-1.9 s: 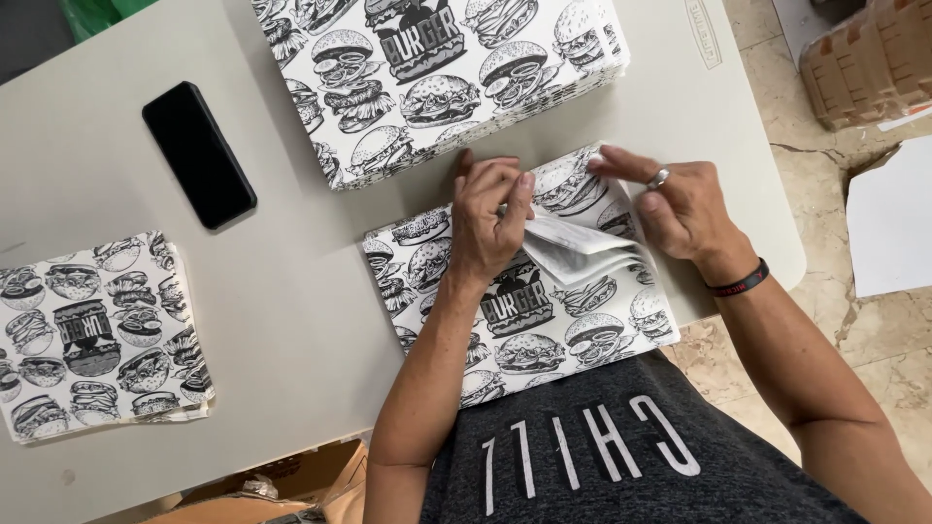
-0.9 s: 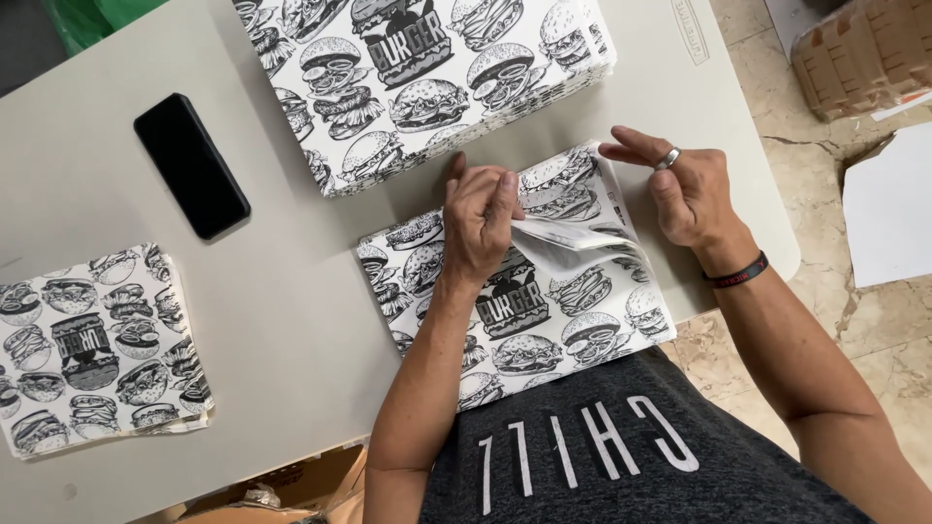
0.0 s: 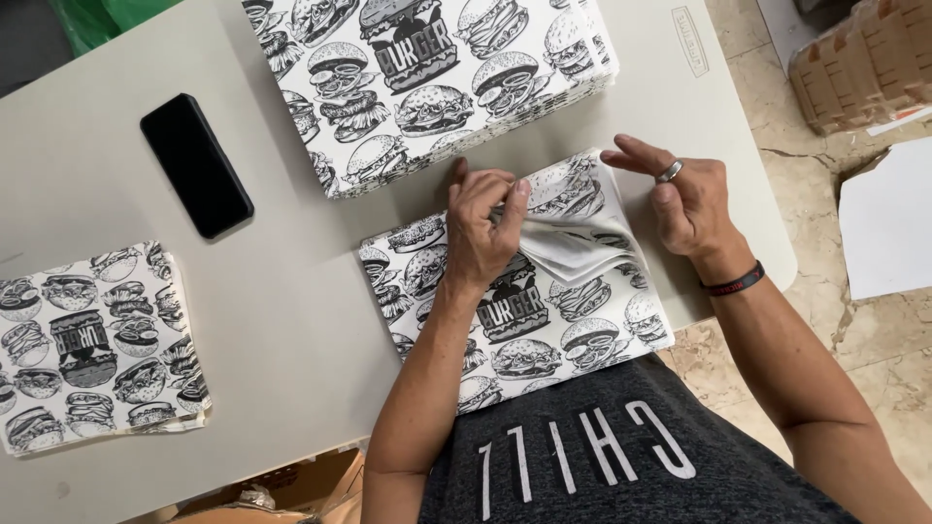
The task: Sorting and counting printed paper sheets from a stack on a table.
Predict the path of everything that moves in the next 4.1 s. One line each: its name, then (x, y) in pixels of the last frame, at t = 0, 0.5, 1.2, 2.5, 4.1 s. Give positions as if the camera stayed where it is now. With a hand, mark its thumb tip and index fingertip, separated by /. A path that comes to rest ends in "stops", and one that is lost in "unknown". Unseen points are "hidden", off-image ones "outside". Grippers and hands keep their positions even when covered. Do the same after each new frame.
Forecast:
right hand: (660, 192)/(617, 139) (623, 195)/(585, 153) (646, 187)/(604, 144) (591, 215)/(598, 220) (647, 238)/(583, 177)

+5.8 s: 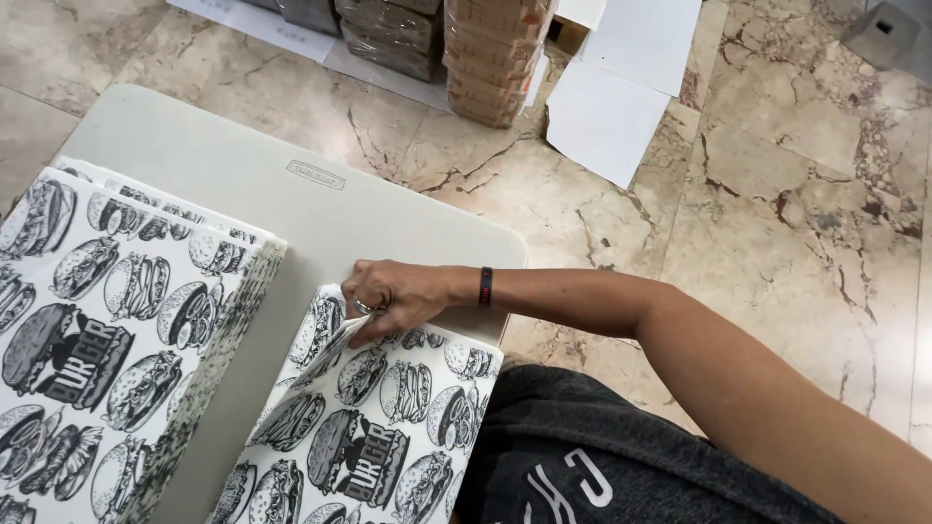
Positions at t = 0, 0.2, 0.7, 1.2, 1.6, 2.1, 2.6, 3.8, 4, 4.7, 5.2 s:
bunch of burger-print paper sheets: (357, 437) (361, 434) (378, 424) (359, 467) (354, 434) (346, 420) (327, 421) (337, 421) stops
right hand: (351, 342)/(374, 334) (348, 347)/(374, 334) (358, 340)/(381, 334) (346, 364)/(357, 351) (356, 339)/(353, 335) (347, 333)/(349, 327) (342, 302)/(310, 305) (337, 321)/(341, 325) (337, 330)/(342, 356) (320, 264)/(294, 260) (323, 273)/(291, 266)

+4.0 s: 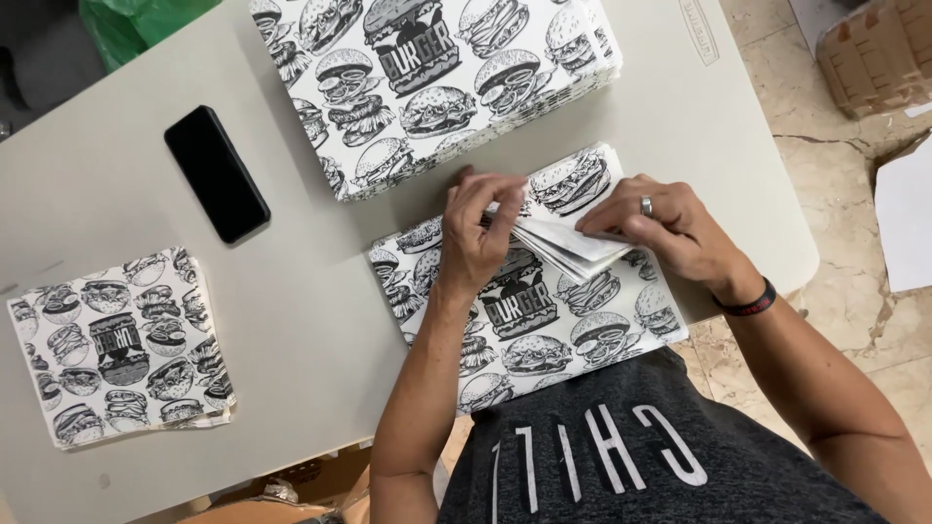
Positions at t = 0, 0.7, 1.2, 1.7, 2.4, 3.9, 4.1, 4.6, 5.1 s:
left hand: (518, 194)/(523, 184) (516, 194)/(516, 227) (499, 198)/(530, 217) (506, 197)/(519, 237) (536, 216)/(527, 221) (537, 198)/(514, 229) (539, 206)/(513, 223) (534, 196)/(511, 227) (536, 198)/(517, 196)
right hand: (621, 219)/(590, 236) (636, 141)/(621, 119) (632, 152)/(617, 124) (630, 157)/(612, 127) (611, 183)/(581, 160) (623, 177)/(590, 145) (638, 183)/(593, 139) (626, 181)/(592, 143) (652, 164)/(609, 128)

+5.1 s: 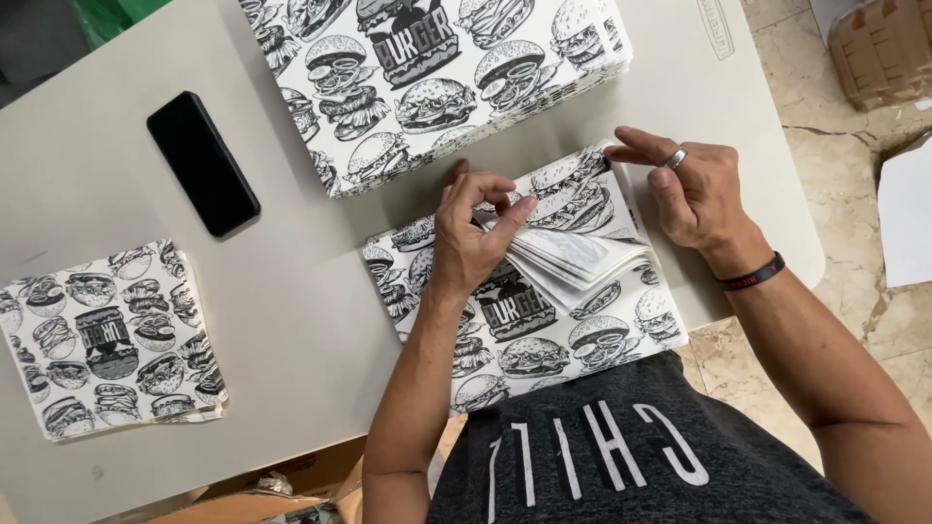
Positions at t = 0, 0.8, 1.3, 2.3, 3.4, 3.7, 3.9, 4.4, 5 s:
left hand: (536, 203)/(517, 200) (540, 204)/(505, 232) (540, 207)/(507, 228) stops
right hand: (660, 172)/(615, 130) (641, 196)/(601, 147) (674, 171)/(625, 126) (656, 174)/(609, 133) (658, 173)/(612, 131) (643, 181)/(601, 143) (639, 194)/(598, 149) (643, 184)/(602, 146) (646, 180)/(601, 140)

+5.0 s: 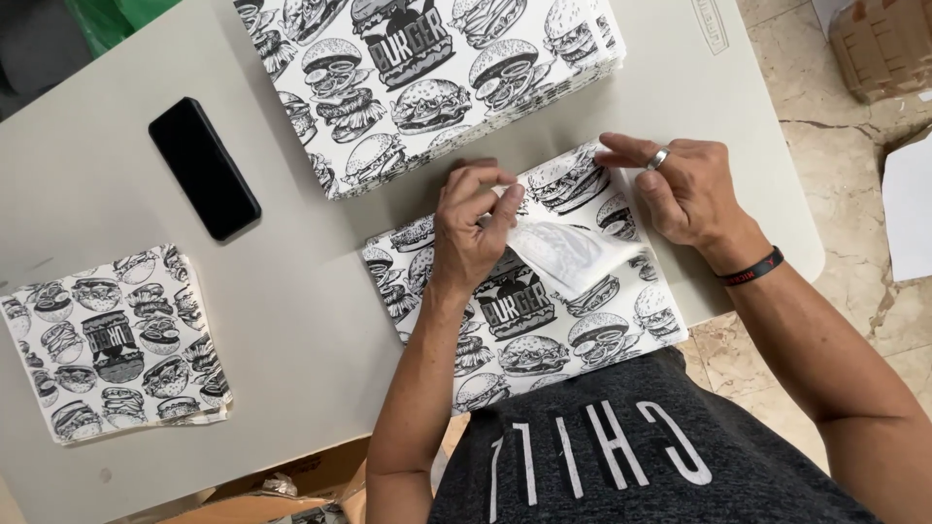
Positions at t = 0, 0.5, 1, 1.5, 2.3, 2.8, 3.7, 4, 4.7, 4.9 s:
right hand: (643, 177)/(598, 138) (660, 174)/(608, 133) (633, 195)/(590, 154) (648, 172)/(605, 136) (654, 172)/(606, 134) (656, 185)/(608, 138) (651, 170)/(604, 136) (631, 189)/(588, 156) (635, 184)/(592, 148) (643, 185)/(599, 146)

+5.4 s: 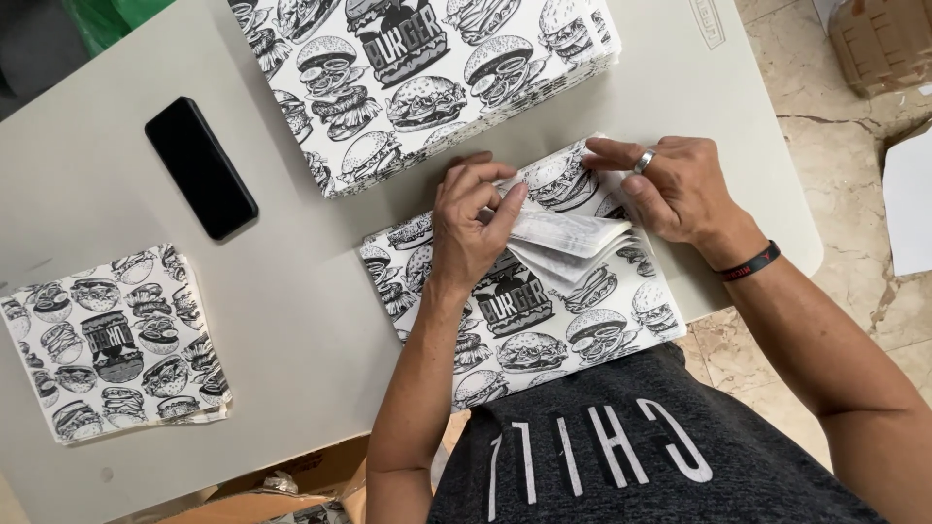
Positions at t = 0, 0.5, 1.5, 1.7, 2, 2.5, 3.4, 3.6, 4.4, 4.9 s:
left hand: (523, 186)/(499, 221) (524, 190)/(497, 223) (517, 189)/(504, 219) (524, 188)/(500, 221) (525, 191)/(501, 220) (527, 189)/(501, 223) (518, 195)/(506, 217) (508, 209)/(514, 202) (529, 210)/(545, 182) (514, 191)/(529, 224)
right hand: (628, 182)/(587, 144) (652, 168)/(604, 121) (656, 165)/(604, 125) (639, 172)/(594, 135) (641, 184)/(595, 139) (633, 171)/(591, 137) (718, 220)/(617, 148) (608, 252)/(603, 206) (617, 224)/(588, 199) (620, 178)/(585, 153)

